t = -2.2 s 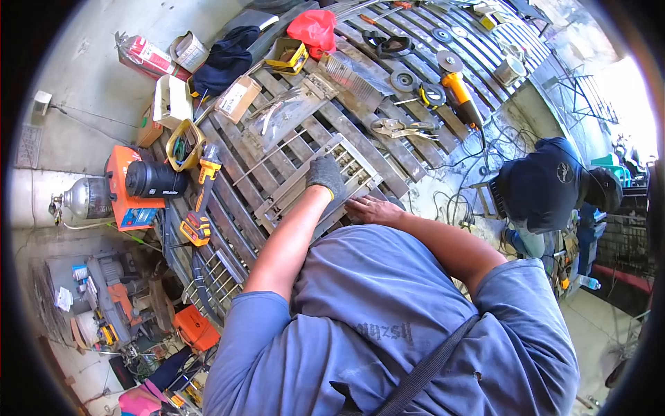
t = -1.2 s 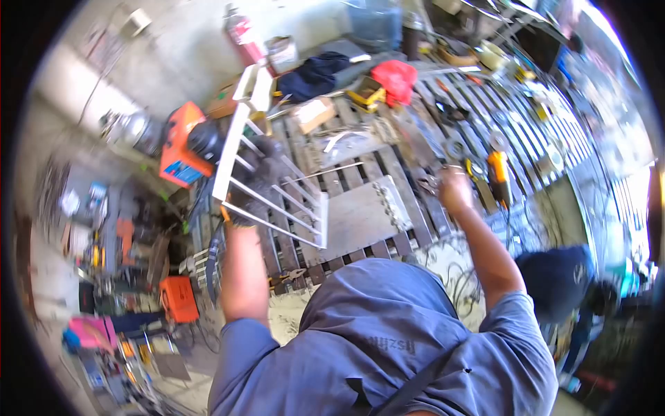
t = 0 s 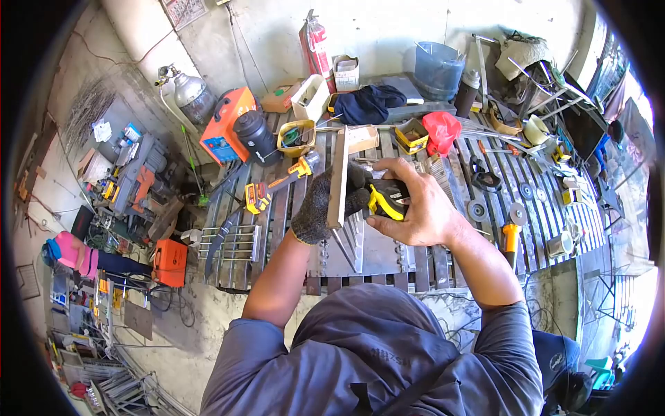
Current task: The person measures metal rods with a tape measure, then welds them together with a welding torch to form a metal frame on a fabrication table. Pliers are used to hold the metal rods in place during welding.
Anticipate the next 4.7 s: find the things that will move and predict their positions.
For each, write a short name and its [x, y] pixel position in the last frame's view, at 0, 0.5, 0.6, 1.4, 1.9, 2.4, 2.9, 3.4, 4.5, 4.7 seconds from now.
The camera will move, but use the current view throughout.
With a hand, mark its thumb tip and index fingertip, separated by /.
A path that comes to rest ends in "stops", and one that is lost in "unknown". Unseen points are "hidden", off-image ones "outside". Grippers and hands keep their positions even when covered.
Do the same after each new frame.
metal rod frame with two flat end bars: [344, 203] [308, 192] [307, 190] [337, 209] [331, 191] [291, 148] [287, 150] [278, 132] [291, 128] [289, 127]
yellow and black tape measure: [387, 199] [441, 232] [447, 253] [431, 298] [419, 265] [404, 243] [404, 241] [419, 228] [423, 212] [423, 213]
left hand: [368, 199]/[364, 178] [315, 167]/[309, 148] [307, 156]/[309, 146] [335, 214]/[345, 211] [304, 195]/[329, 165] [270, 166]/[298, 128] [263, 173]/[286, 126] [225, 147]/[242, 100] [221, 126]/[238, 85] [216, 124]/[233, 82]
right hand: [376, 221]/[379, 170] [424, 220]/[427, 217] [433, 241]/[434, 246] [426, 282]/[424, 287] [416, 240]/[418, 250] [396, 218]/[402, 227] [397, 213]/[402, 222] [412, 209]/[416, 217] [416, 211]/[422, 222] [417, 212]/[420, 221]

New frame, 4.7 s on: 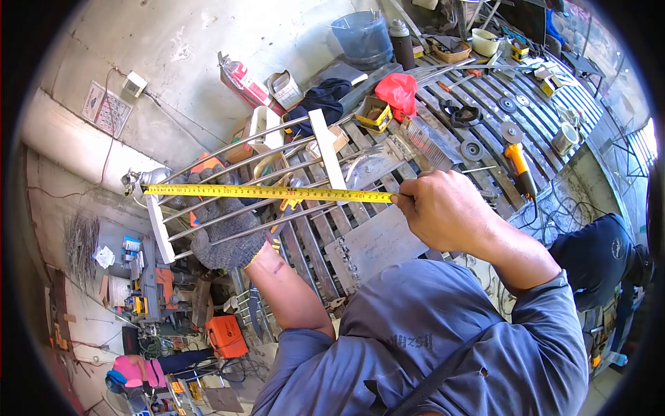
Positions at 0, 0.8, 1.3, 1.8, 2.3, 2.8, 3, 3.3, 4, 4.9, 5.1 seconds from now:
metal rod frame with two flat end bars: [245, 186] [241, 188] [239, 189] [281, 217] [283, 209] [268, 208] [268, 205] stops
yellow and black tape measure: [407, 206] [404, 211] [403, 214] [428, 176] [443, 196] [436, 209] [429, 200] [434, 201] [441, 203] stops
left hand: [180, 223]/[173, 176] [184, 226]/[179, 182] [184, 223]/[183, 181] [205, 193]/[242, 156] [211, 192]/[239, 167] [191, 210]/[208, 166] [181, 218]/[216, 158] [182, 219]/[214, 162] [188, 213]/[219, 160] [188, 208]/[214, 162] [188, 205]/[213, 162]
right hand: [405, 202]/[414, 207] [400, 206]/[413, 211] [399, 207]/[412, 213] [423, 158]/[431, 162] [435, 173]/[444, 176] [433, 186]/[442, 187] [434, 191]/[444, 195] [435, 195]/[442, 199] stops

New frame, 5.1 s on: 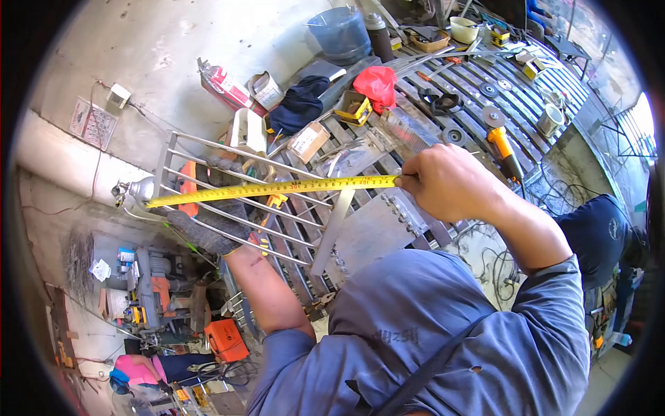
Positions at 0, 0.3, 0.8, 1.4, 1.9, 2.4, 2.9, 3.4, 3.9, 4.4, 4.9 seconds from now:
metal rod frame with two flat end bars: [249, 202] [261, 222] [304, 250] [316, 324] [290, 309] [281, 231] [283, 200] [275, 200] [250, 211] [292, 214] [327, 226]
yellow and black tape measure: [406, 186] [448, 213] [480, 193] [465, 151] [475, 149] stops
steel locking pliers: [443, 183] [443, 183] [443, 183] [443, 183] [443, 181] [427, 142] [391, 141] [371, 150] [406, 109] [446, 193] [447, 195]
left hand: [170, 209]/[191, 166] [204, 224]/[222, 195] [267, 256]/[276, 239] [302, 332]/[298, 323] [283, 313]/[283, 303] [260, 235]/[258, 220] [257, 204]/[252, 187] [251, 207]/[247, 189] [244, 221]/[233, 207] [285, 225]/[283, 210] [319, 236]/[318, 226]
right hand: [404, 184]/[416, 189] [424, 195]/[429, 203] [459, 188]/[480, 168] [462, 156]/[463, 132] [463, 195]/[457, 175] [401, 166]/[411, 169] [367, 163]/[373, 158] [368, 152]/[372, 145] [406, 132]/[413, 129] [459, 200]/[456, 183] [472, 161]/[471, 134]

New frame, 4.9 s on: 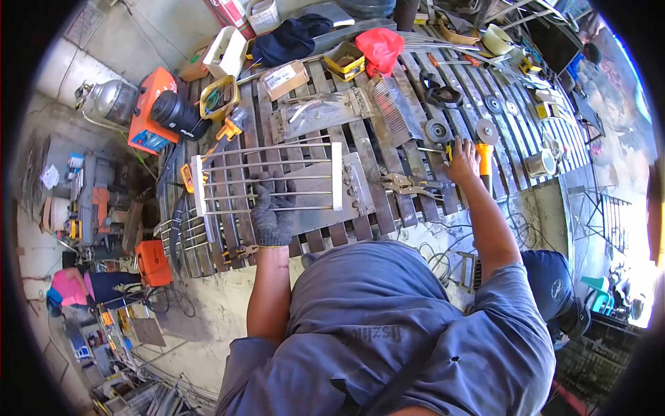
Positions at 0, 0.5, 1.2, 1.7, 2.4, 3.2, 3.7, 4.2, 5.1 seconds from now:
metal rod frame with two flat end bars: [268, 179] [297, 168] [282, 145] [236, 135] [249, 115] [185, 112] [176, 117] [172, 119] [169, 119]
yellow and black tape measure: [452, 152] [401, 143] [312, 167] [455, 123] [352, 149] [361, 147] [375, 133] [382, 141] [383, 144]
left hand: [256, 188]/[259, 176] [311, 175]/[308, 162] [301, 166]/[298, 144] [225, 142]/[239, 126] [217, 128]/[250, 110] [123, 141]/[143, 100] [113, 145]/[143, 95] [106, 147]/[134, 94] [106, 153]/[126, 100]
right hand: [447, 164]/[457, 138] [394, 162]/[382, 126] [325, 174]/[316, 145] [440, 116]/[445, 119] [365, 130]/[375, 132] [381, 137]/[395, 144] [398, 123]/[406, 125] [394, 129]/[413, 137] [407, 133]/[412, 129]

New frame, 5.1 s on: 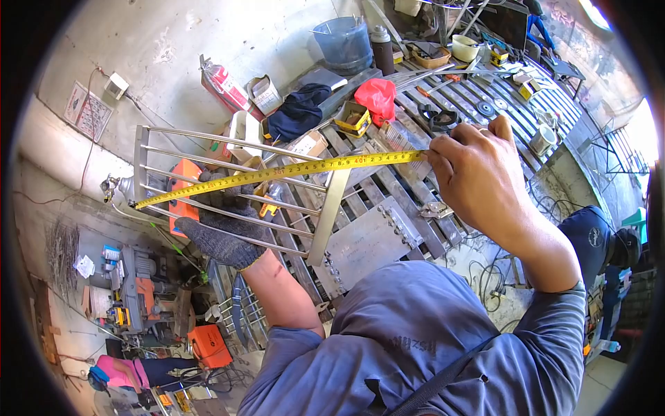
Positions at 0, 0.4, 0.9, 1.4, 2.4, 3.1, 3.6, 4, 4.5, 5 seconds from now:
metal rod frame with two flat end bars: [237, 193] [234, 195] [235, 194] [235, 194] [235, 178] [244, 174] [248, 164] [244, 160] stops
yellow and black tape measure: [436, 161] [438, 163] [440, 165] [439, 164] [425, 194] [423, 182] [421, 189] [418, 193] stops
left hand: [178, 228]/[190, 179] [178, 228]/[187, 182] [176, 228]/[188, 176] [177, 228]/[190, 180] [218, 205]/[225, 168] [206, 203]/[211, 170] [208, 194]/[209, 164] [205, 196]/[207, 165] stops
right hand: [439, 156]/[441, 152] [440, 160]/[443, 157] [441, 162]/[444, 158] [443, 162]/[444, 157] [413, 189]/[421, 192] [421, 178]/[428, 183] [416, 186]/[427, 190] stops

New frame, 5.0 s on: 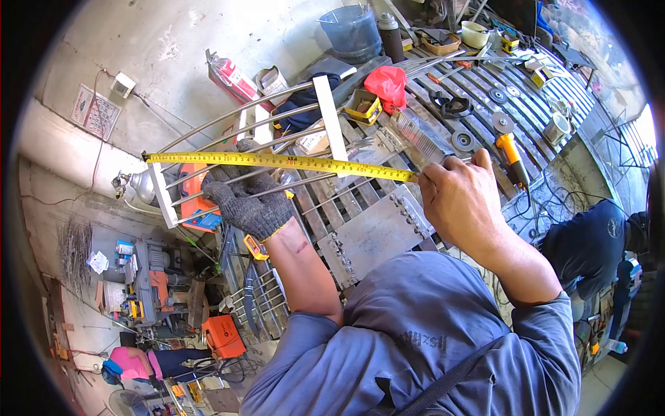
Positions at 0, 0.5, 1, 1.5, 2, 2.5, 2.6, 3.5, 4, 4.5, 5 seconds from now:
metal rod frame with two flat end bars: [247, 153] [247, 153] [248, 153] [260, 160] [314, 208] [342, 226] [340, 227] [374, 233] stops
yellow and black tape measure: [427, 184] [427, 183] [428, 184] [434, 189] [494, 193] [498, 176] [499, 174] [501, 178] stops
left hand: [208, 189]/[213, 161] [206, 191]/[212, 157] [209, 192]/[211, 157] [218, 191]/[221, 160] [284, 225]/[291, 202] [315, 242]/[321, 223] [314, 245]/[321, 225] [404, 245]/[378, 226] [402, 251]/[379, 230] stops
right hand: [426, 178]/[434, 182] [426, 179]/[433, 181] [427, 179]/[435, 182] [432, 185]/[438, 188] [479, 172]/[484, 175] [480, 154]/[498, 140] [480, 154]/[498, 139] [483, 178]/[486, 160] [463, 209]/[464, 189] [445, 211]/[441, 191] [447, 206]/[440, 189]

